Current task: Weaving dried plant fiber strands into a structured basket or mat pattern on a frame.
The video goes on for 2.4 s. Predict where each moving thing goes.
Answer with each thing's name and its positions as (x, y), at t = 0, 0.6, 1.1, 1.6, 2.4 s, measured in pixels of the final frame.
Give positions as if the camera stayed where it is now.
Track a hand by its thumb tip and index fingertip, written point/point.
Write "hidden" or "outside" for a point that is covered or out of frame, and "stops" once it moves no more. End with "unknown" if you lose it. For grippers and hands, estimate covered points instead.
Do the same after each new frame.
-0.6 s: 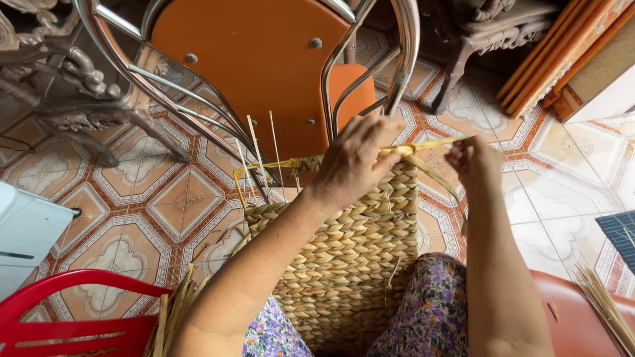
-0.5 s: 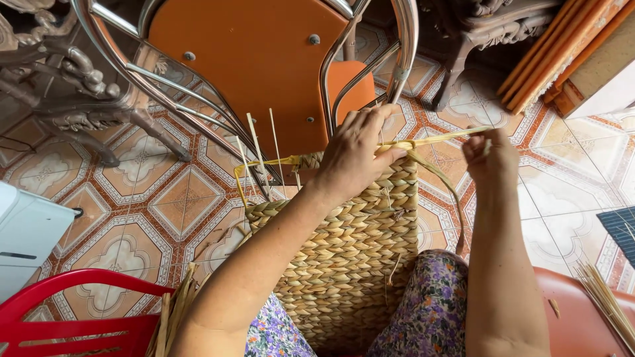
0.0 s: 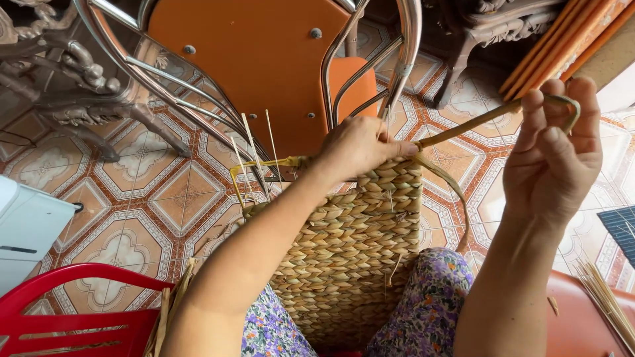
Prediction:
long dried plant fiber strand: (493, 114) (502, 126) (437, 150) (435, 157) (420, 153)
left hand: (414, 150)/(386, 146) (416, 154)/(406, 151) (404, 153)/(399, 156) (397, 126)/(410, 138) (401, 147)/(416, 145)
right hand: (551, 126)/(572, 90) (566, 129)/(562, 121) (448, 152)/(453, 152) (443, 167)/(448, 164) (411, 156)/(431, 147)

